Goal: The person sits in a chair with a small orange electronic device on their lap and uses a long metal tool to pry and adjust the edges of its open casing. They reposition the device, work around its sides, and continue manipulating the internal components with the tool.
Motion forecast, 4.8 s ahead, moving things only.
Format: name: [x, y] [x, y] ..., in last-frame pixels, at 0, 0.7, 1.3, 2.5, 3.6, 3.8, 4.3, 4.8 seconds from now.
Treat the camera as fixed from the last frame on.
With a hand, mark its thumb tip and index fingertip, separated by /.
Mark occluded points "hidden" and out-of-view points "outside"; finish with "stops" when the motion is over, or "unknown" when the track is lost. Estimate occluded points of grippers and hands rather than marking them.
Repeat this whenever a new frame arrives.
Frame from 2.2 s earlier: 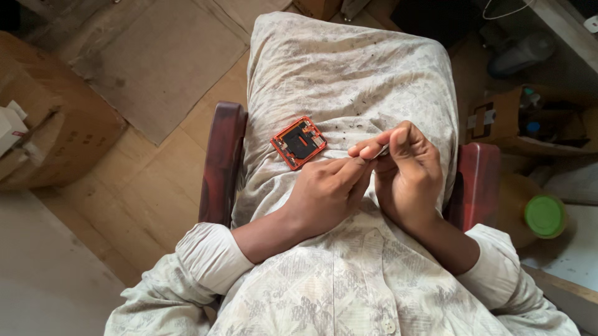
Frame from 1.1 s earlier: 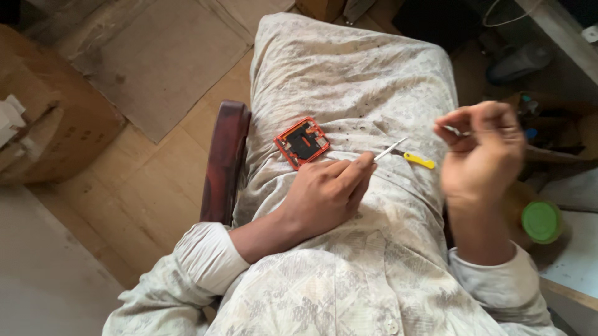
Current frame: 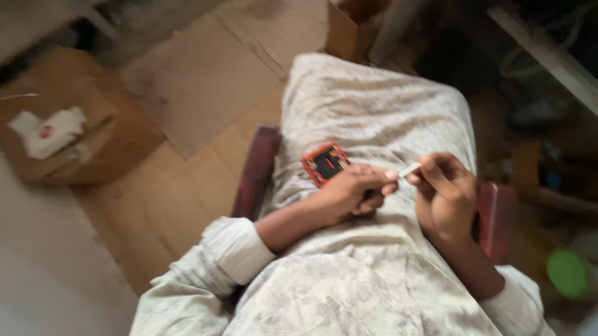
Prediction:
small orange electronic device: [325, 163] [325, 163] [325, 163] [350, 152] [356, 182] [355, 192] [355, 197] [355, 201]
long thin metal tool: [402, 175] [406, 169] [400, 175] [431, 176] [443, 207] [445, 205] [476, 219] [465, 219]
left hand: [393, 174]/[384, 194] [400, 170]/[390, 194] [390, 174]/[388, 180] [349, 144]/[342, 143] [352, 145]/[395, 173] [361, 151]/[400, 195] [366, 158]/[400, 208] [369, 161]/[396, 210]
right hand: [428, 162]/[427, 164] [431, 159]/[424, 156] [425, 160]/[414, 162] [434, 163]/[429, 155] [438, 191]/[441, 176] [456, 198]/[446, 187] [438, 214]/[431, 209] [419, 213]/[418, 207]

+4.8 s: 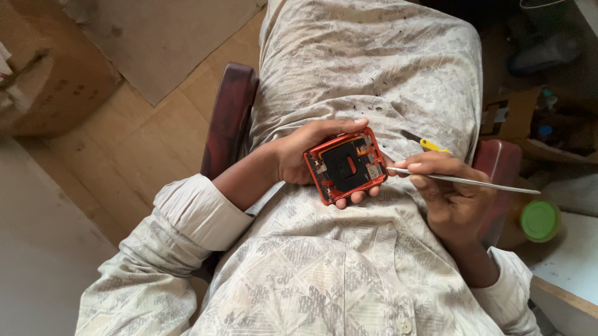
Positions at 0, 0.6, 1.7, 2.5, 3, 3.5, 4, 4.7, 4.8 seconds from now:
long thin metal tool: [463, 181] [459, 192] [456, 184] [456, 189] [449, 201] [453, 190] [453, 180] [446, 171] [446, 169]
left hand: [363, 114]/[389, 169] [366, 119]/[388, 170] [363, 126]/[382, 174] [367, 124]/[383, 173] [367, 129]/[383, 171] [364, 127]/[384, 171] [364, 127]/[382, 173] [362, 122]/[379, 175] [363, 122]/[381, 175]
right hand: [413, 174]/[413, 167] [408, 175]/[411, 169] [403, 178]/[404, 174] [405, 179]/[408, 173] [395, 179]/[402, 174] [400, 177]/[402, 174] [399, 178]/[400, 174] [401, 174]/[404, 171] [401, 173]/[404, 171]

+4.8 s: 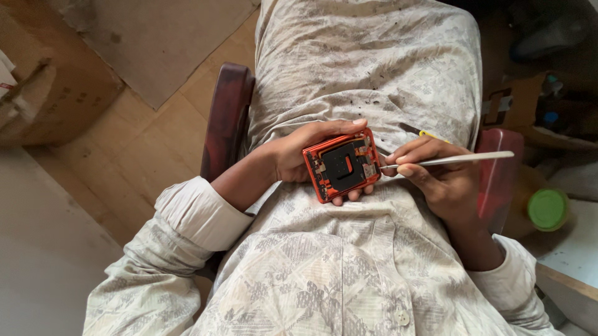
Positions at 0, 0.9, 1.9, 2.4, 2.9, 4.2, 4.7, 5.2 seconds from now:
long thin metal tool: [447, 161] [440, 156] [425, 168] [421, 168] [414, 173] [419, 172] [419, 169] [408, 173]
right hand: [401, 166]/[404, 164] [443, 150]/[466, 136] [428, 172]/[430, 157] [423, 171]/[425, 161] [413, 172]/[421, 165] [421, 177]/[403, 165] [430, 170]/[406, 157] [415, 178]/[410, 171]

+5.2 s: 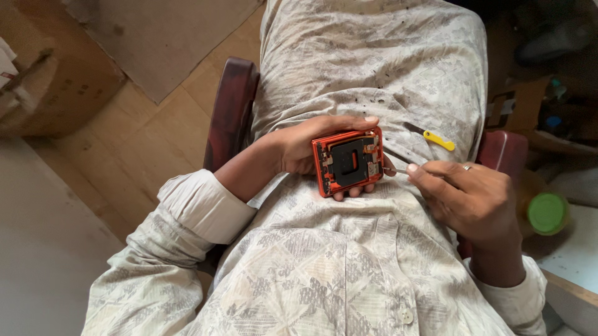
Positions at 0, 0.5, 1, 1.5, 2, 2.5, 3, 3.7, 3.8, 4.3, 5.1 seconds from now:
long thin metal tool: [411, 173] [425, 172] [407, 172] [409, 170] [433, 173] [403, 171] [399, 169] [424, 179] [424, 178] [391, 174] [395, 170]
right hand: [418, 178]/[413, 171] [420, 178]/[409, 165] [409, 177]/[409, 163] [418, 167]/[412, 164] [428, 174]/[408, 164] [429, 175]/[409, 164] [419, 175]/[405, 166] [408, 187]/[398, 172] [408, 188]/[397, 173] [408, 181]/[398, 168] [409, 180]/[403, 167]

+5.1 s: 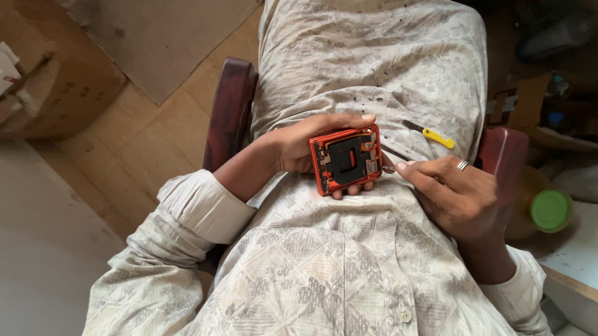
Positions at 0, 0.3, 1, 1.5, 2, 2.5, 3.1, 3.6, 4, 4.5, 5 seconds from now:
long thin metal tool: [394, 168] [390, 170] [391, 170] [390, 171] [419, 176] [423, 172] [390, 172] [418, 172] [395, 171] [392, 171] [391, 169]

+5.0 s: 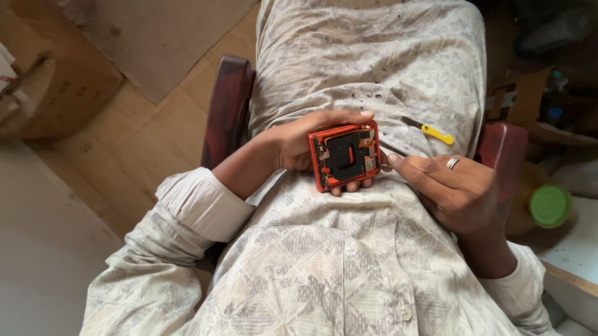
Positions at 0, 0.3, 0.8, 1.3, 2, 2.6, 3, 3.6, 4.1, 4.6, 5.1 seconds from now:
long thin metal tool: [390, 166] [417, 167] [408, 171] [398, 169] [396, 165] [426, 168] [425, 168] [395, 168] stops
right hand: [407, 174]/[396, 158] [409, 175]/[402, 163] [400, 172]/[406, 160] [403, 175]/[406, 158] [404, 170]/[408, 159] [410, 173]/[408, 159] [411, 179]/[406, 162] [416, 174]/[402, 161] [402, 179]/[404, 162] [420, 168]/[407, 161] [404, 178]/[403, 158]

